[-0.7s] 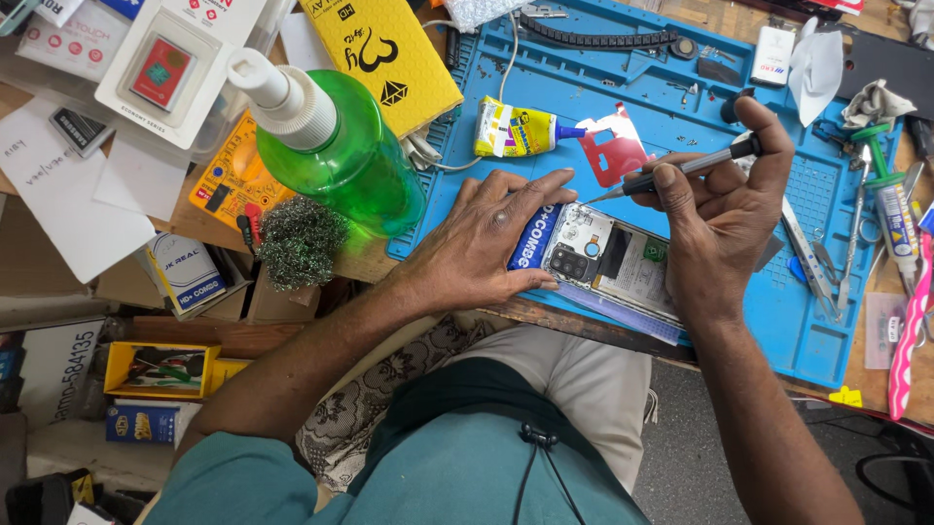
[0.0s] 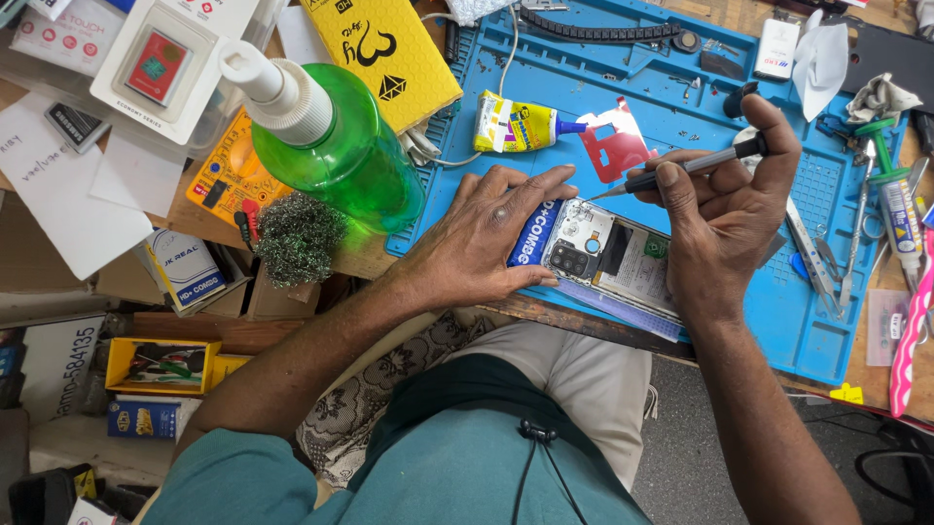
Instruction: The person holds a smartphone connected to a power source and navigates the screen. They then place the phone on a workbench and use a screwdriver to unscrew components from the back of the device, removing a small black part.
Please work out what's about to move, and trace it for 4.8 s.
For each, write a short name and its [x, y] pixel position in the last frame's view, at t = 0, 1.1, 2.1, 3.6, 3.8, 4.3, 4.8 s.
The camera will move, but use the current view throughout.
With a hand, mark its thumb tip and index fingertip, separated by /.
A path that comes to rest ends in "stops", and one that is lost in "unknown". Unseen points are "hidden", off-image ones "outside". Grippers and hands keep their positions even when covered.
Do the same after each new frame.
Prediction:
black and silver precision screwdriver: [680, 169] [680, 171] [617, 166] [624, 165] [632, 162] [623, 165] [795, 119]
left hand: [548, 285]/[567, 162] [547, 284]/[567, 163] [545, 289]/[570, 174] [548, 296]/[573, 178] [551, 291]/[576, 172] [544, 291]/[568, 174] [544, 303]/[572, 187]
right hand: [664, 162]/[747, 113] [668, 171]/[745, 123] [598, 185]/[624, 110] [593, 179]/[613, 99] [600, 175]/[631, 87] [602, 190]/[629, 114] [773, 120]/[859, 71]

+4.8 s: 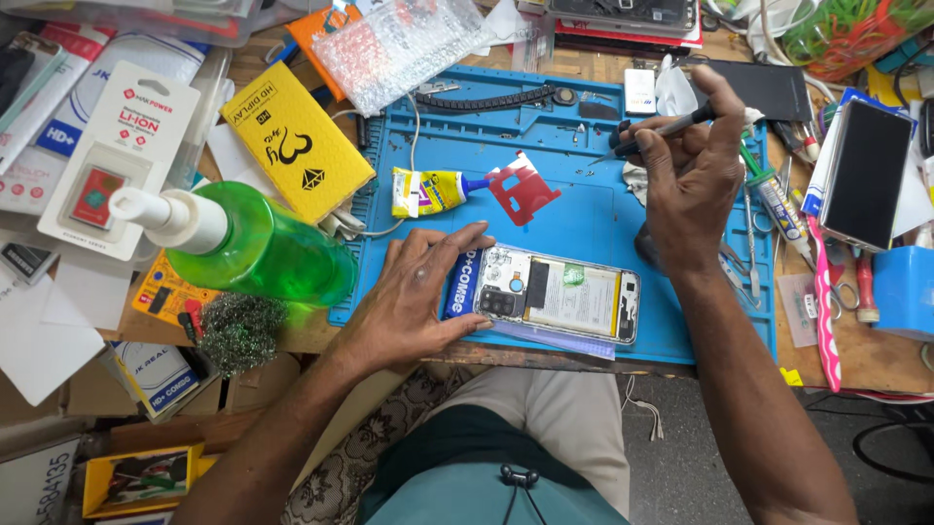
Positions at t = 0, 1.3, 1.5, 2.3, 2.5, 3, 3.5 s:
black and silver precision screwdriver: [660, 131] [568, 205] [560, 205] [559, 203] [555, 207] [544, 222] [534, 233]
left hand: [482, 331]/[482, 221] [482, 309]/[474, 198] stops
right hand: [645, 134]/[695, 86] [566, 204]/[605, 152] [557, 205]/[594, 158] [557, 203]/[598, 146] [554, 208]/[595, 158] [541, 227]/[566, 186] [530, 240]/[547, 201]

